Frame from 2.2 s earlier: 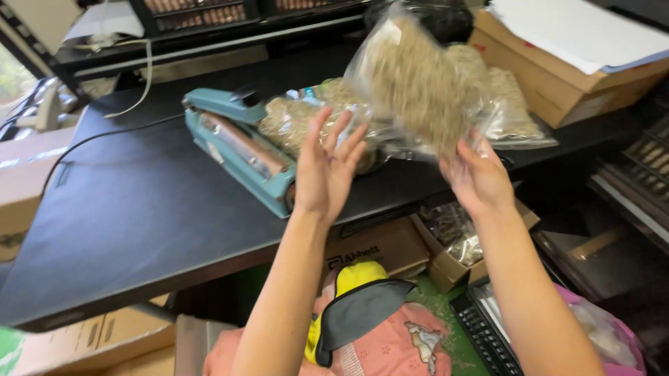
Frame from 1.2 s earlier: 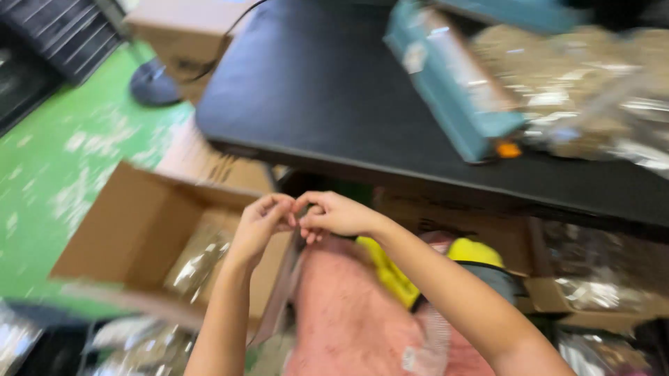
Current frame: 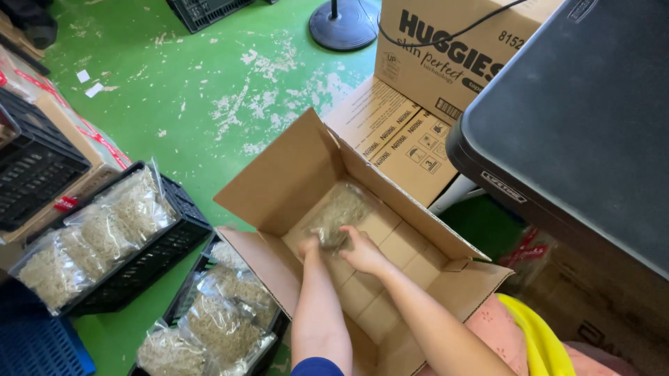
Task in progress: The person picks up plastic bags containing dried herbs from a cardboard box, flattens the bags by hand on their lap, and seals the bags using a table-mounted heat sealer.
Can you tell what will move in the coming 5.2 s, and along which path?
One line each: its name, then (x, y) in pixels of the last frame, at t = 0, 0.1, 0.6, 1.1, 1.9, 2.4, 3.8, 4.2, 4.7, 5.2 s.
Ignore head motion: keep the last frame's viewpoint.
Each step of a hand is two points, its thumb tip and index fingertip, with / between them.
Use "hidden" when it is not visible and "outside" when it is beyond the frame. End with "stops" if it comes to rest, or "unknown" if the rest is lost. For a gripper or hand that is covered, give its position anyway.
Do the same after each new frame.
clear zip bag of dried herbs: (337, 216) (343, 212) (408, 225) outside outside outside outside outside outside outside
yellow and gray cloth: (535, 336) (535, 336) (535, 336) (535, 336) (535, 336) (535, 336) outside (503, 353) (518, 352) (538, 370)
left hand: (316, 229)/(314, 242) (316, 217)/(319, 228) (362, 275)/(358, 277) (602, 364)/(596, 360) (586, 351)/(576, 349) (587, 317)/(575, 318) outside (601, 316)/(584, 320) outside (574, 337)/(579, 331)
right hand: (340, 254)/(339, 228) (354, 253)/(358, 231) (397, 220)/(410, 205) outside/(548, 352) outside outside outside outside outside/(649, 370) outside

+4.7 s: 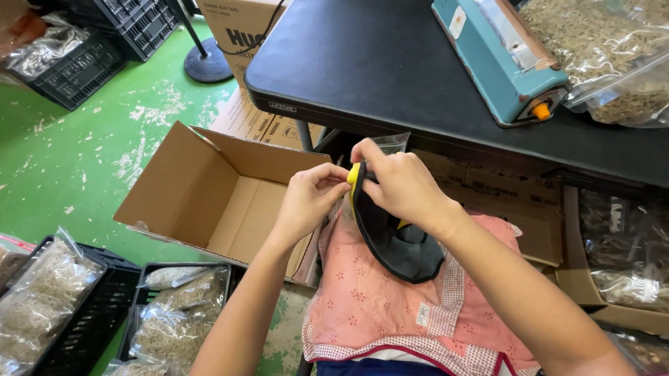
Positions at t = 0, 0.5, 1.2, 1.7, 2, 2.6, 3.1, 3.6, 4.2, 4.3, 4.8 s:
clear zip bag of dried herbs: (361, 186) (355, 199) (399, 194) (358, 210) (358, 213) (360, 204) (365, 207) (381, 205) stops
yellow and gray cloth: (393, 232) (404, 235) (383, 262) (401, 224) (401, 225) (412, 239) (419, 235) (443, 219) (428, 225) stops
left hand: (350, 188)/(355, 177) (330, 167)/(330, 161) (421, 159)/(421, 146) (367, 186)/(366, 175) (365, 184)/(366, 175) (327, 173)/(328, 167) (331, 176)/(333, 170) (345, 177)/(347, 176) (350, 178)/(354, 173) (356, 179)/(359, 174) (361, 183)/(364, 176)
right hand: (363, 184)/(359, 162) (397, 196)/(389, 176) (360, 235)/(351, 234) (376, 186)/(371, 163) (374, 177)/(380, 155) (414, 201)/(403, 184) (427, 183)/(403, 173) (470, 178)/(473, 157) (443, 186)/(414, 162) (441, 190)/(409, 164) (445, 196)/(428, 182)

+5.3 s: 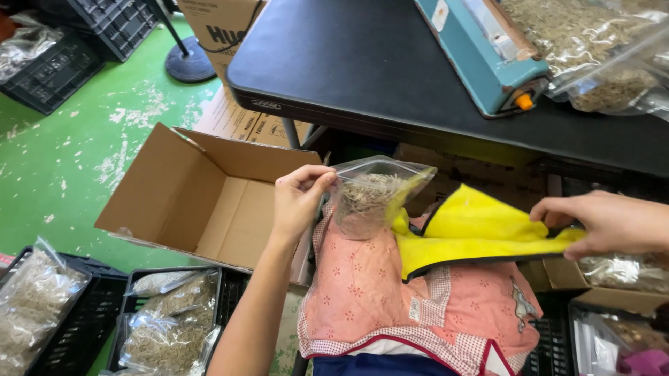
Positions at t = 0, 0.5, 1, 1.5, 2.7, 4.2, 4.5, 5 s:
clear zip bag of dried herbs: (371, 196) (366, 197) (363, 198) (362, 205) (342, 256) (341, 257) (342, 258) (347, 254)
yellow and gray cloth: (476, 232) (460, 245) stops
left hand: (334, 175)/(337, 173) (325, 177)/(326, 171) (367, 191)/(362, 174) (363, 173)/(361, 170) (365, 285)/(356, 272) (369, 286)/(362, 238) (370, 285)/(363, 237) (374, 282)/(367, 232)
right hand: (569, 260)/(536, 223) (420, 167)/(414, 150) (372, 185)/(372, 165) (368, 177)/(370, 169) (301, 258)/(307, 258) (386, 238)/(378, 235) (375, 236)/(382, 236) (365, 228)/(371, 226)

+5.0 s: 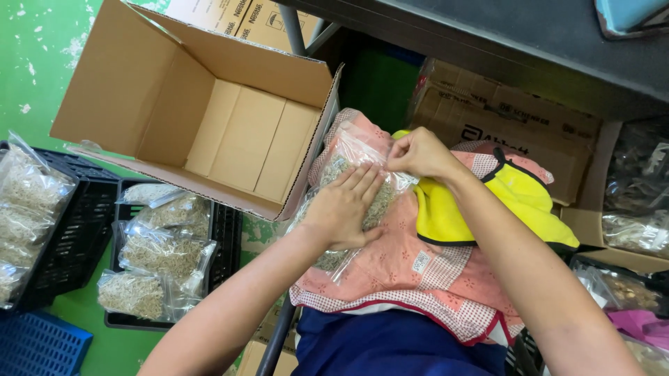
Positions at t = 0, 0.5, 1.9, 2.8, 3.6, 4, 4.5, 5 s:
clear zip bag of dried herbs: (353, 198) (356, 198) (490, 66) outside outside outside outside outside
teal heat sealer: (633, 16) (633, 16) (633, 16) outside outside outside outside outside
left hand: (382, 237)/(381, 177) (384, 237)/(381, 177) (377, 74)/(374, 6) outside outside outside outside outside
right hand: (378, 169)/(386, 167) (357, 156)/(366, 150) (643, 7)/(619, 23) outside outside outside outside outside

